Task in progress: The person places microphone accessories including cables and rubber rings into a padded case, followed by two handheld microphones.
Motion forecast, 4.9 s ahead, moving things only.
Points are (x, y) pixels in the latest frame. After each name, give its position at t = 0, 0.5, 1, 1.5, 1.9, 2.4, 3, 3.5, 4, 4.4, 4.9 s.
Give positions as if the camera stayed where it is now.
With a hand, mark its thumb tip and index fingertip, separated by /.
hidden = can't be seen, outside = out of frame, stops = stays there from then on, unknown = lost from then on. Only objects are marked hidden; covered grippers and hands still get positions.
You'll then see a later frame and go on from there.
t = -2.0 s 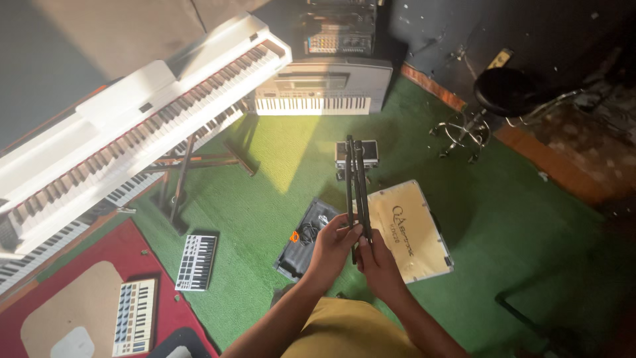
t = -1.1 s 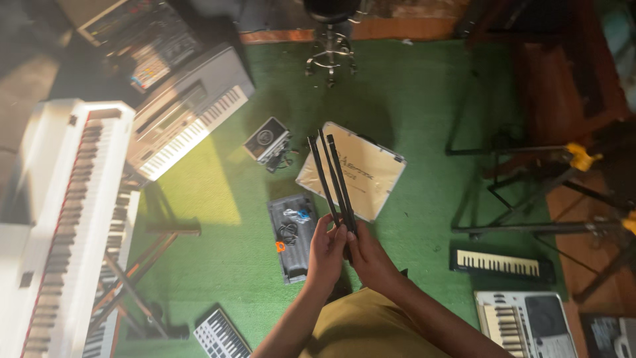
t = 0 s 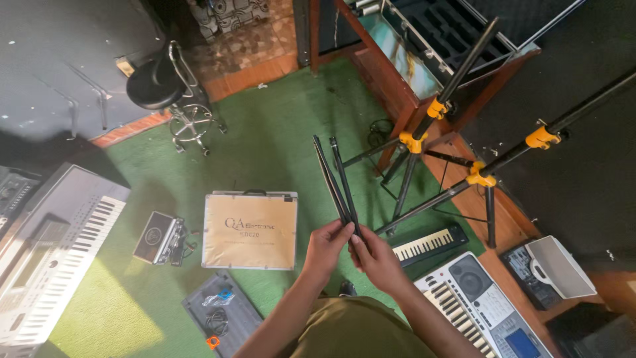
bunch of thin black antennas: (340, 189) (353, 93) outside outside outside outside outside outside outside outside outside
left hand: (352, 225)/(358, 224) (363, 161)/(369, 157) (328, 84)/(334, 84) (323, 42)/(325, 38) (333, 13)/(335, 12) outside outside outside outside outside (378, 2)/(380, 5)
right hand: (353, 238)/(345, 236) (365, 174)/(357, 173) (331, 101)/(326, 99) (333, 65)/(328, 71) (348, 39)/(343, 40) (342, 8)/(336, 12) outside outside outside (416, 6)/(415, 12) (408, 32)/(407, 36)

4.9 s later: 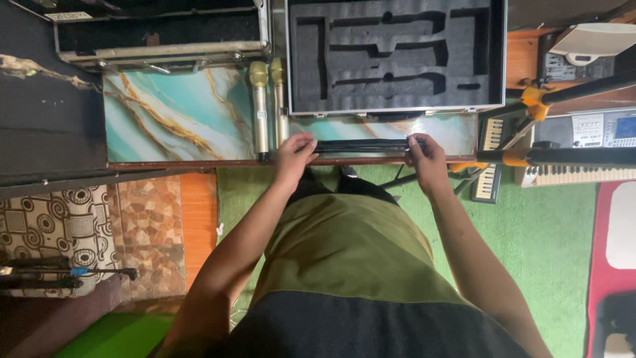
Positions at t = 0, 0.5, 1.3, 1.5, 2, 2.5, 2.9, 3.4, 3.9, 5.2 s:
bunch of thin black antennas: (362, 146) (356, 139) (361, 135) (364, 134) (370, 128) (370, 128) (370, 128) (370, 128) hidden hidden
left hand: (314, 142)/(312, 136) (317, 135)/(308, 129) (311, 138)/(305, 128) (312, 134)/(306, 125) (309, 129)/(311, 122) (310, 85)/(315, 66) (330, 31)/outside (345, 38)/(364, 45) (484, 208)/(502, 205) outside
right hand: (410, 140)/(407, 139) (399, 133)/(399, 130) (404, 141)/(417, 129) (407, 140)/(419, 132) (414, 138)/(422, 130) (472, 116)/(471, 99) (523, 116)/(543, 88) (477, 232)/(496, 216) outside outside

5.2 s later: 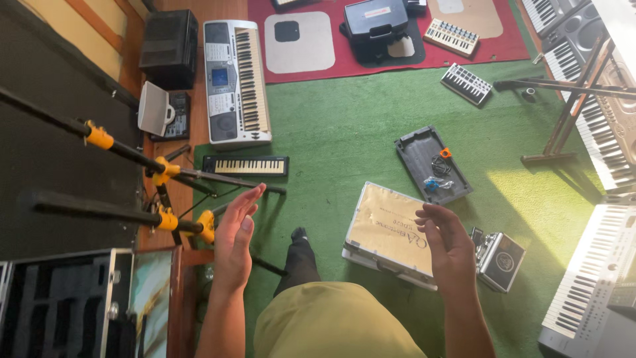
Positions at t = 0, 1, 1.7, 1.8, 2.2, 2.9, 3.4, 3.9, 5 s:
left hand: (250, 218)/(256, 190) (235, 53)/(242, 48) outside outside outside outside outside outside (566, 63)/(573, 71)
right hand: (428, 225)/(425, 208) (365, 72)/(365, 66) outside outside outside outside outside (584, 18)/(597, 24) (514, 99)/(517, 109)

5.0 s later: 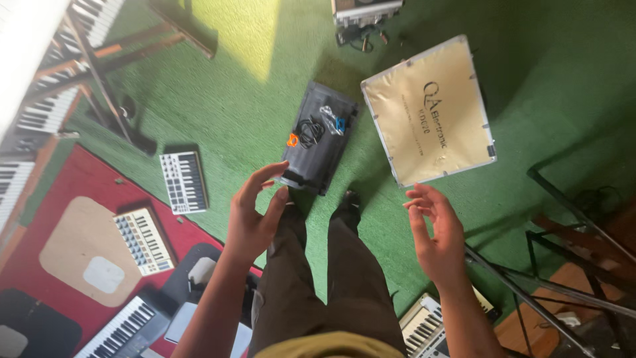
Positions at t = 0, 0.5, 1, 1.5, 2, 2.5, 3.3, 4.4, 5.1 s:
coiled black audio cable: (309, 131) (309, 131) (309, 131) (314, 132) (315, 138) (312, 146) (317, 336) outside outside
cable in clear plastic bag: (331, 119) (331, 119) (331, 119) (329, 119) (330, 124) (339, 137) (434, 270) outside outside
left hand: (285, 190)/(282, 166) (305, 160)/(302, 150) (312, 149)/(308, 140) (304, 139)/(305, 122) (308, 137)/(303, 132) (307, 142)/(307, 144) (257, 319)/(284, 319) outside outside
right hand: (413, 210)/(415, 187) (377, 163)/(378, 152) (338, 131)/(339, 124) (326, 131)/(331, 118) (329, 128)/(331, 122) (336, 138)/(336, 134) (469, 324)/(428, 300) outside outside

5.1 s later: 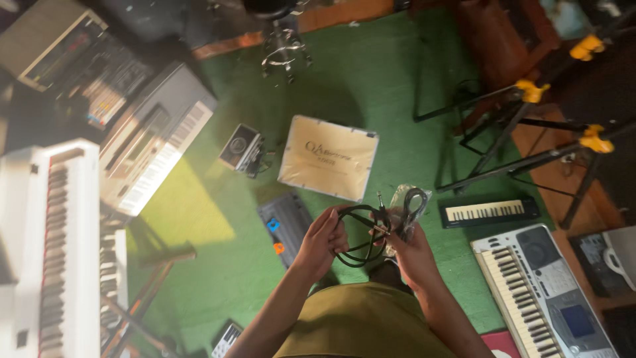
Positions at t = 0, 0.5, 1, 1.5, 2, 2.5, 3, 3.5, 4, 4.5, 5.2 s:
coiled black audio cable: (359, 236) (484, 205) (528, 177) (514, 84) (488, 9) outside outside outside outside outside outside
cable in clear plastic bag: (405, 214) (541, 192) (576, 168) (560, 83) (522, 26) outside outside outside outside outside outside
left hand: (332, 212)/(349, 207) (465, 176)/(476, 176) (520, 155)/(521, 156) (496, 67)/(503, 71) outside outside outside outside outside outside outside
right hand: (385, 227)/(385, 211) (529, 199)/(516, 184) (560, 174)/(550, 162) (555, 90)/(547, 82) (522, 27)/(510, 31) outside outside outside outside outside outside

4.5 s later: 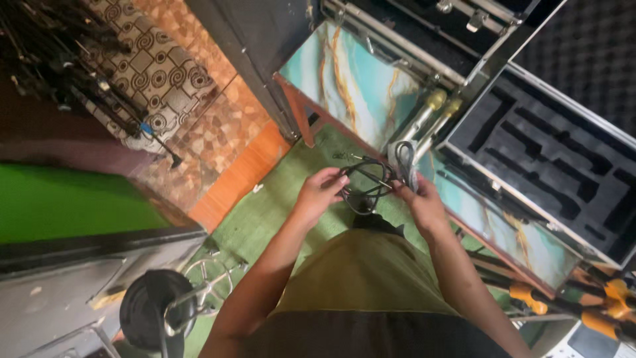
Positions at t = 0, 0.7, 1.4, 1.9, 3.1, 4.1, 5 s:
coiled black audio cable: (364, 185) (376, 110) (387, 89) (389, 81) (389, 81) hidden hidden
cable in clear plastic bag: (403, 165) (406, 109) (408, 91) (406, 78) hidden hidden hidden
left hand: (342, 180)/(345, 175) (364, 98)/(365, 90) (386, 73)/(396, 68) (396, 50)/(405, 41) (538, 88)/(585, 91) outside outside
right hand: (395, 186)/(393, 175) (399, 120)/(401, 114) (391, 97)/(410, 104) (406, 83)/(424, 82) (522, 286)/(560, 304) outside outside

